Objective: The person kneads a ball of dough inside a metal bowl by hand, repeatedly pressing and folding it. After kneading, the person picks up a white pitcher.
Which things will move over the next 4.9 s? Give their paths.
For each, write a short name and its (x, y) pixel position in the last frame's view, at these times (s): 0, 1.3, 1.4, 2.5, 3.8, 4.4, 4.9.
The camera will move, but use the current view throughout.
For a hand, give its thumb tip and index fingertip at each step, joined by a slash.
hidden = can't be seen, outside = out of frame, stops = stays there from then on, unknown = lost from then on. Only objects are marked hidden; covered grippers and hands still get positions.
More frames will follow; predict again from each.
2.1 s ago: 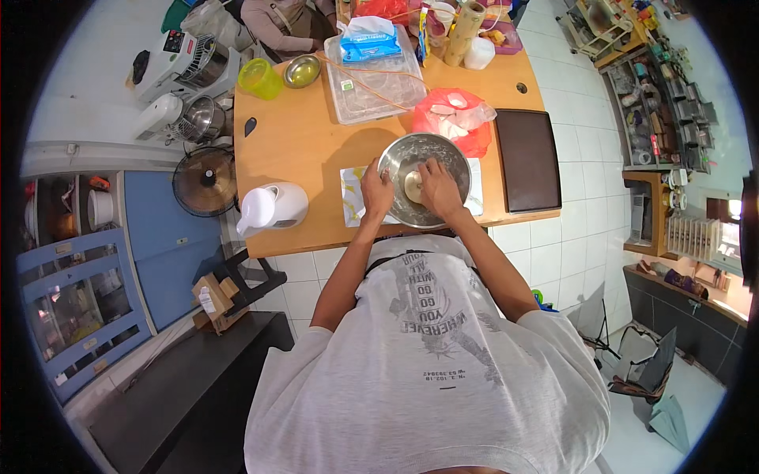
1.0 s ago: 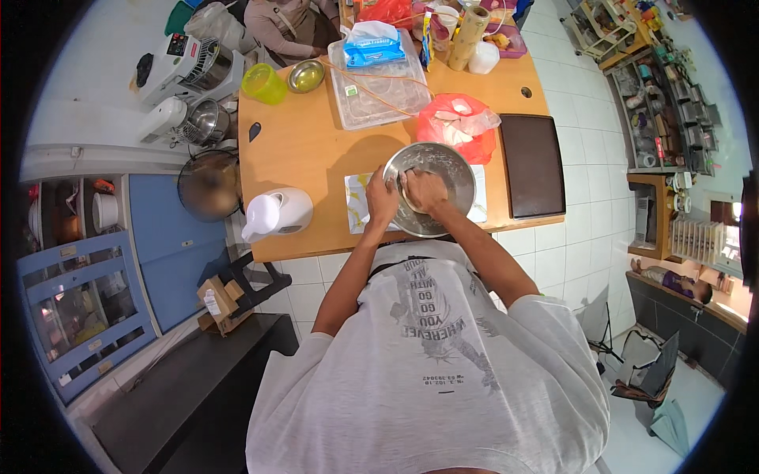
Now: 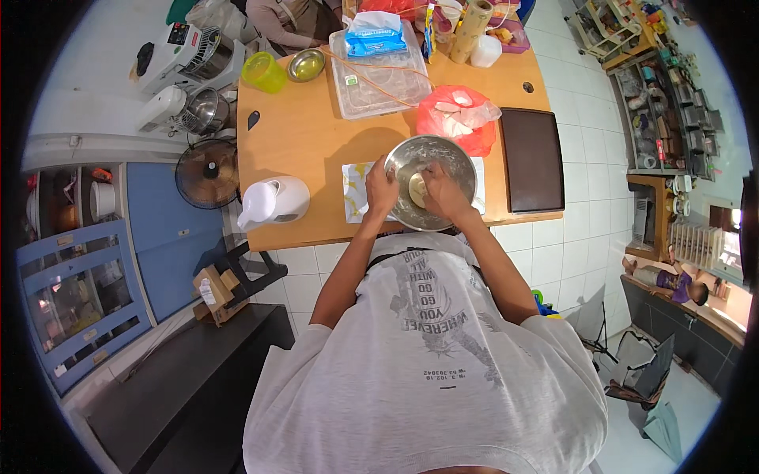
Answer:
right hand: (426, 190)/(425, 177) (428, 207)/(423, 185) (431, 202)/(426, 180) (406, 187)/(412, 180) (428, 198)/(424, 182) (411, 191)/(418, 185) (418, 209)/(419, 191)

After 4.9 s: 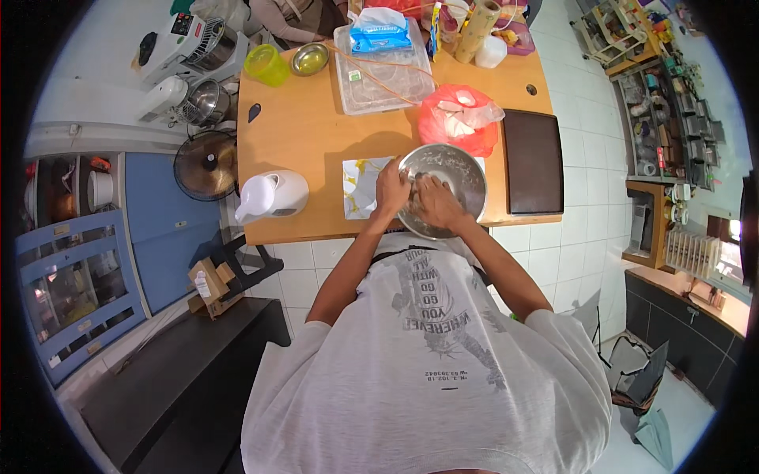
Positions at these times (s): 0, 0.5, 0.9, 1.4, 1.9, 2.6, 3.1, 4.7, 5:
ball of pale dough: (425, 196) (428, 200) (427, 200) (422, 195) (426, 194) (430, 198) (425, 193) (432, 196) (437, 208)
right hand: (418, 207)/(421, 189) (436, 196)/(431, 180) (429, 189)/(430, 182) (409, 193)/(417, 185) (423, 183)/(429, 175) (423, 191)/(429, 190) (411, 192)/(420, 188) (430, 190)/(434, 174) (424, 176)/(436, 185)

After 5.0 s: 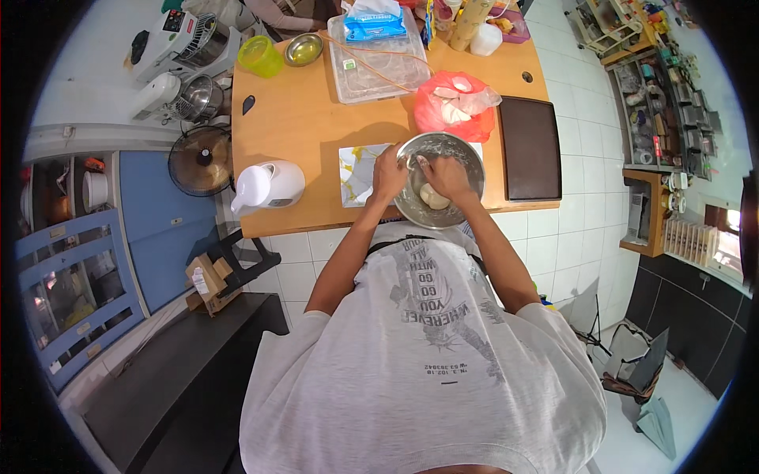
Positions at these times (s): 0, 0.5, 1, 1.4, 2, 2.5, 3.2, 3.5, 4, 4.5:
ball of pale dough: (434, 194) (422, 184) (426, 192) (430, 183) (424, 187) (420, 187) (424, 189) (429, 189) (423, 184) (422, 184)
right hand: (420, 163)/(433, 172) (411, 179)/(417, 175) (419, 185)/(422, 174) (440, 187)/(443, 167) (430, 186)/(432, 178) (410, 184)/(416, 176) (423, 189)/(422, 178) (436, 194)/(435, 176) (426, 185)/(425, 171) (411, 176)/(419, 173)

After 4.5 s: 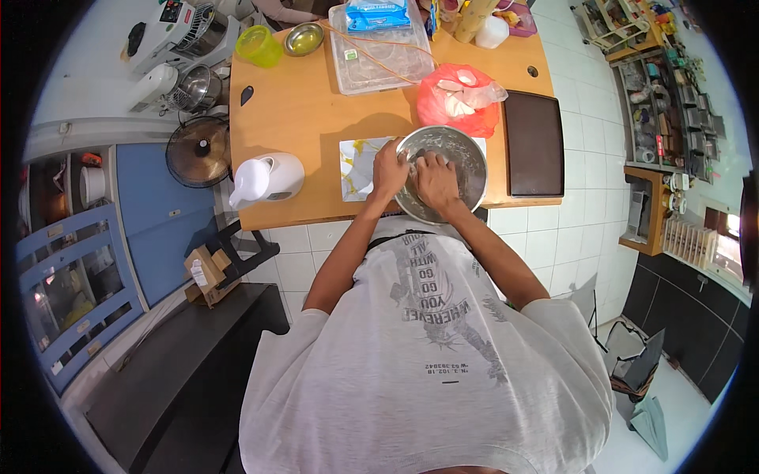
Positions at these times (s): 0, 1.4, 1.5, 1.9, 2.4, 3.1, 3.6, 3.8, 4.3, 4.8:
right hand: (413, 171)/(421, 167) (442, 186)/(439, 172) (444, 179)/(441, 166) (435, 184)/(435, 172) (423, 172)/(430, 168) (414, 170)/(421, 163) (438, 190)/(438, 171) (439, 181)/(441, 165) (429, 172)/(437, 169) (417, 178)/(424, 177)

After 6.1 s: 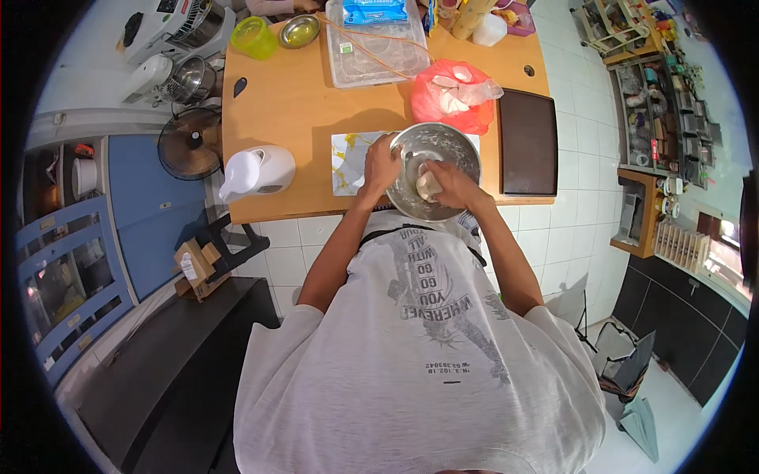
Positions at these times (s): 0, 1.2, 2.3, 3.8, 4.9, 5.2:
right hand: (431, 195)/(425, 171) (414, 160)/(420, 161) (433, 187)/(430, 169) (426, 165)/(430, 147) (423, 179)/(423, 150) (422, 173)/(431, 149)

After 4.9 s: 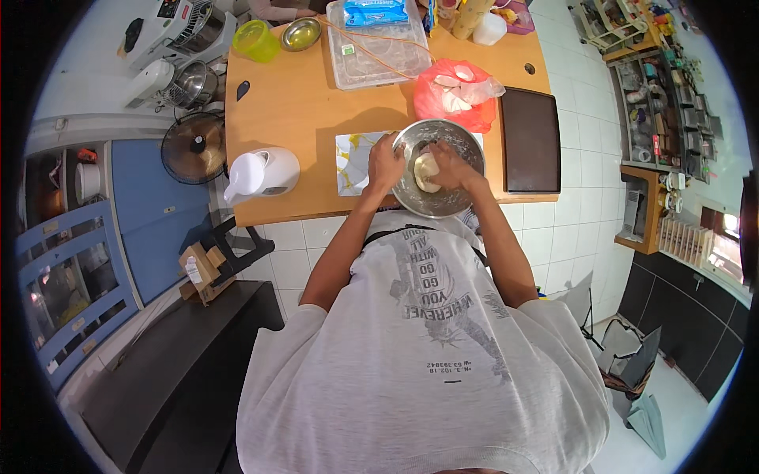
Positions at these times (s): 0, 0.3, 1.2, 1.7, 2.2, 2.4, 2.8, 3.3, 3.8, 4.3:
right hand: (427, 178)/(426, 150) (425, 172)/(434, 148) (421, 165)/(430, 159) (413, 173)/(420, 167) (407, 170)/(416, 166) (412, 173)/(418, 163) (438, 194)/(439, 169) (434, 167)/(435, 151) (416, 166)/(426, 160) (407, 161)/(417, 165)

